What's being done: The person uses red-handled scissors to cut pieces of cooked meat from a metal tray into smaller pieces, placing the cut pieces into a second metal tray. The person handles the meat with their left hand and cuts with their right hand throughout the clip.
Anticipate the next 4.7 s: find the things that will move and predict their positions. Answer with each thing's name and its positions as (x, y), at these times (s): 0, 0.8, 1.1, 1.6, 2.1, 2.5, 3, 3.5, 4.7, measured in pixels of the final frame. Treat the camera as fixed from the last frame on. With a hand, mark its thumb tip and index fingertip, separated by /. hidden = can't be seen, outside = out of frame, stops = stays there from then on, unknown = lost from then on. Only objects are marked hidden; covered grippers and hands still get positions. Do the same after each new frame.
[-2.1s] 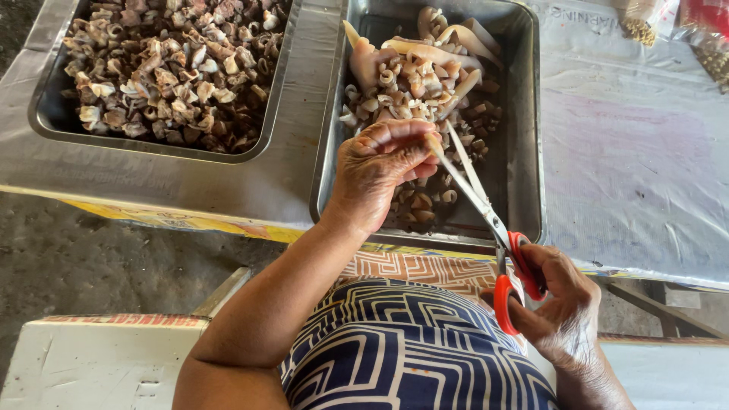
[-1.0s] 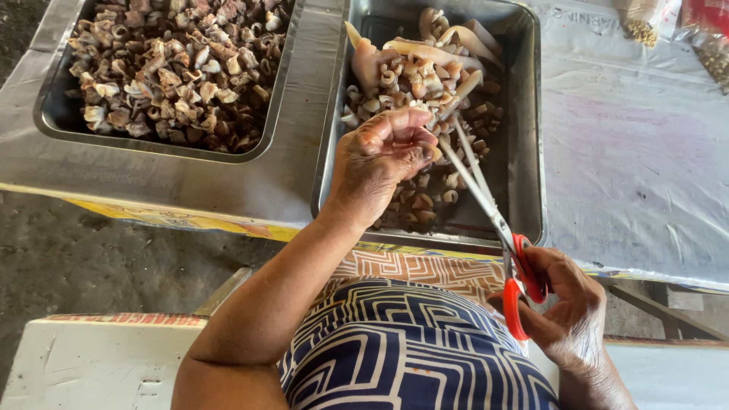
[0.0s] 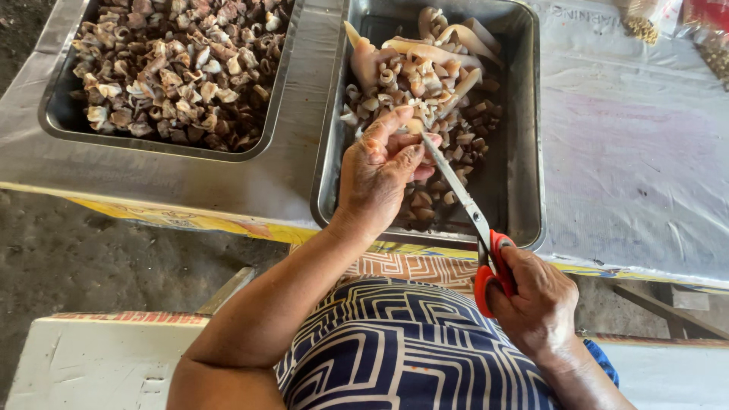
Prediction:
red-handled scissors: (477, 216) (572, 171) (573, 171) (564, 175) (568, 174) (562, 174) (562, 176) stops
long thin meat strip: (431, 51) (431, 51) (431, 51) (431, 51) (431, 51) (431, 51) (431, 51) (431, 51) (435, 69)
left hand: (419, 143)/(413, 109) (351, 157)/(353, 158) (387, 163)/(379, 164) (382, 107)/(433, 86) (418, 91)/(442, 79) (427, 100)/(406, 102) (416, 106)/(405, 112) (442, 7)/(450, 2) (423, 68)/(414, 68)
right hand: (492, 276)/(505, 247) (577, 225)/(560, 212) (576, 229)/(559, 209) (561, 230)/(552, 209) (562, 229)/(553, 206) (556, 226)/(547, 206) (554, 227)/(548, 207) (553, 231)/(548, 210) (558, 231)/(545, 212)

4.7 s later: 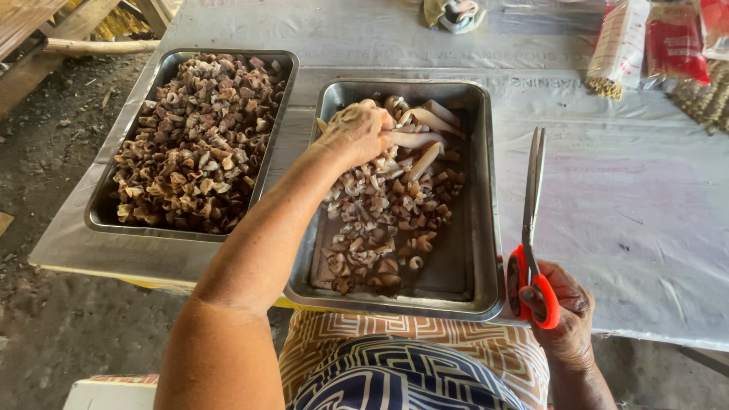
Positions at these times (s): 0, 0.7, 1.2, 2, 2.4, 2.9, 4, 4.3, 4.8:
red-handled scissors: (527, 235) (526, 237) (525, 233) (510, 235) (515, 233) (513, 234) (518, 221) stops
long thin meat strip: (401, 139) (374, 67) (341, 106) (341, 106) (341, 106) (335, 105) (354, 112) (360, 114) (360, 114)
short rolled meat pieces: (435, 116) (435, 116) (435, 116) (435, 116) (438, 137) (432, 142) (432, 142) (433, 144) (410, 110)
left hand: (389, 140)/(382, 140) (352, 61)/(345, 59) (420, 121)/(406, 109) (424, 182)/(396, 195) (436, 142)/(421, 128) (375, 123)/(371, 103) (410, 99)/(407, 98) (408, 132)/(424, 133) (389, 94)/(389, 94)
right hand: (525, 287)/(520, 266) (524, 291)/(518, 268) (526, 286)/(520, 263) (501, 288)/(510, 264) (505, 288)/(510, 263) (503, 290)/(510, 264) (506, 272)/(514, 252) stops

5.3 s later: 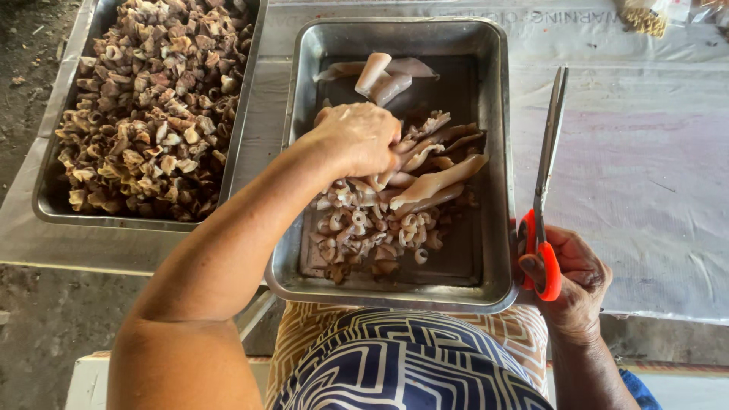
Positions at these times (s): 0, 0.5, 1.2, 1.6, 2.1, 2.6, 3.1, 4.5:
red-handled scissors: (539, 199) (540, 200) (537, 198) (539, 201) (538, 200) (552, 219) (547, 249) (533, 266)
large pointed meat flap: (370, 139) (394, 139) (335, 72) (374, 63) (342, 85) stops
folded pinkish meat piece: hidden hidden hidden hidden (373, 131) (348, 157) (341, 114) (352, 202)
left hand: (385, 161)/(382, 156) (381, 101)/(374, 123) outside/(359, 5) (391, 47)/(360, 39) (347, 141)/(343, 135) (331, 156)/(325, 137) (337, 123)/(336, 122) (329, 200)/(340, 180)
right hand: (523, 255)/(530, 232) (525, 257)/(531, 235) (524, 256)/(531, 231) (526, 260)/(531, 237) (527, 258)/(531, 235) (546, 278)/(543, 249) (538, 314)/(545, 283) (527, 341)/(539, 302)

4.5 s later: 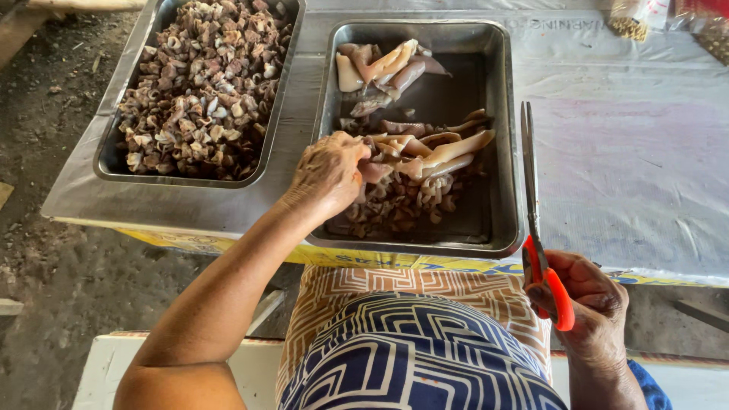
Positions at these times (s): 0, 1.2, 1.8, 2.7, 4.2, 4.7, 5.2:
red-handled scissors: (533, 223) (528, 229) (529, 228) (486, 242) (479, 240) (480, 237) (491, 249)
folded pinkish meat piece: (374, 171) (325, 197) stops
fatty pale meat piece: hidden (382, 117) (404, 179) (375, 162) (415, 192) (417, 194) (387, 186)
left hand: (354, 168)/(365, 151) (369, 119)/(368, 119) (393, 183)/(394, 164) (366, 148)/(382, 137) (406, 177)/(418, 170) (401, 168)/(409, 161) (391, 157)/(399, 157)
right hand: (531, 288)/(540, 257) (532, 298)/(533, 264) (524, 298)/(532, 263) (496, 312)/(515, 267) (483, 307)/(507, 264) (494, 297)/(501, 269) (506, 312)/(521, 272)

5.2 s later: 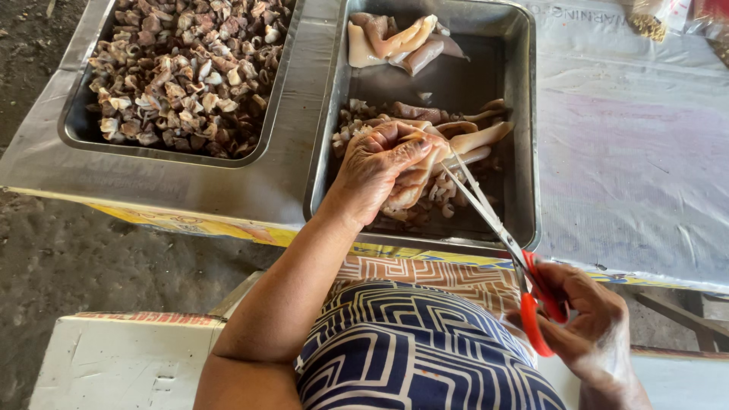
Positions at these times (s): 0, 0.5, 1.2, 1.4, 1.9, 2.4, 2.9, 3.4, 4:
red-handled scissors: (509, 243) (497, 244) (510, 233) (505, 231) (532, 227) (539, 226) (523, 241) (497, 237) (517, 235)
fatty pale meat piece: (417, 171) (435, 181) (435, 191) (438, 195) (422, 163) (406, 141) (403, 153) (433, 192) (428, 183)
left hand: (425, 139)/(432, 141) (445, 154)/(454, 157) (447, 167)/(462, 172) (455, 172)/(471, 177) (422, 146)/(430, 128) (376, 160)/(387, 149) (403, 139)/(409, 125) (432, 178)/(443, 158) (424, 170)/(432, 151)
right hand: (521, 306)/(539, 268) (544, 311)/(508, 287) (521, 298)/(545, 256) (521, 294)/(537, 258) (530, 293)/(551, 259) (531, 295)/(559, 259) (515, 308)/(550, 258) (500, 302)/(525, 259) (510, 308)/(539, 264)

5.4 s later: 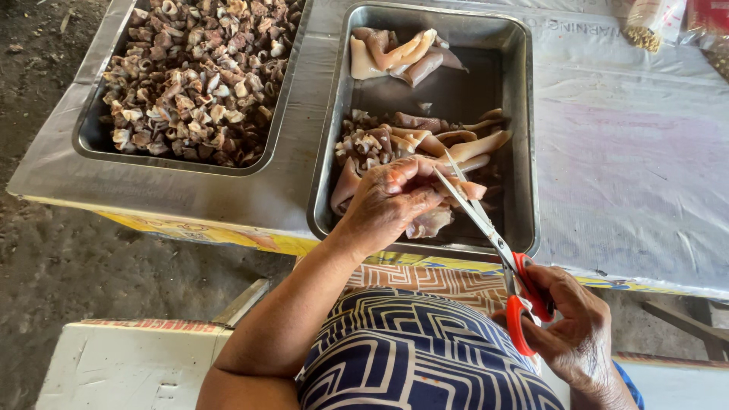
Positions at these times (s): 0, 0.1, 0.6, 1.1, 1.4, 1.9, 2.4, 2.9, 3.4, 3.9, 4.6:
fatty pale meat piece: (436, 210) (436, 210) (429, 189) (443, 202) (436, 199) (435, 209) (432, 199) (427, 211) (431, 197) (437, 207) (441, 195)
left hand: (447, 191)/(452, 185) (448, 195)/(452, 186) (421, 176)/(430, 159) (433, 184)/(441, 170) (436, 176)/(444, 167) (443, 189)/(451, 177) (433, 175)/(444, 161) (442, 197)/(424, 122) (431, 183)/(421, 124) (444, 201)/(416, 104) (431, 183)/(443, 171)
right hand: (503, 309)/(529, 265) (501, 311)/(528, 266) (499, 311)/(541, 263) (506, 302)/(528, 268) (513, 297)/(530, 266) (496, 316)/(528, 267) (511, 306)/(533, 271) (509, 312)/(534, 267) (516, 315)/(540, 269) (511, 313)/(535, 271) (509, 312)/(531, 270)

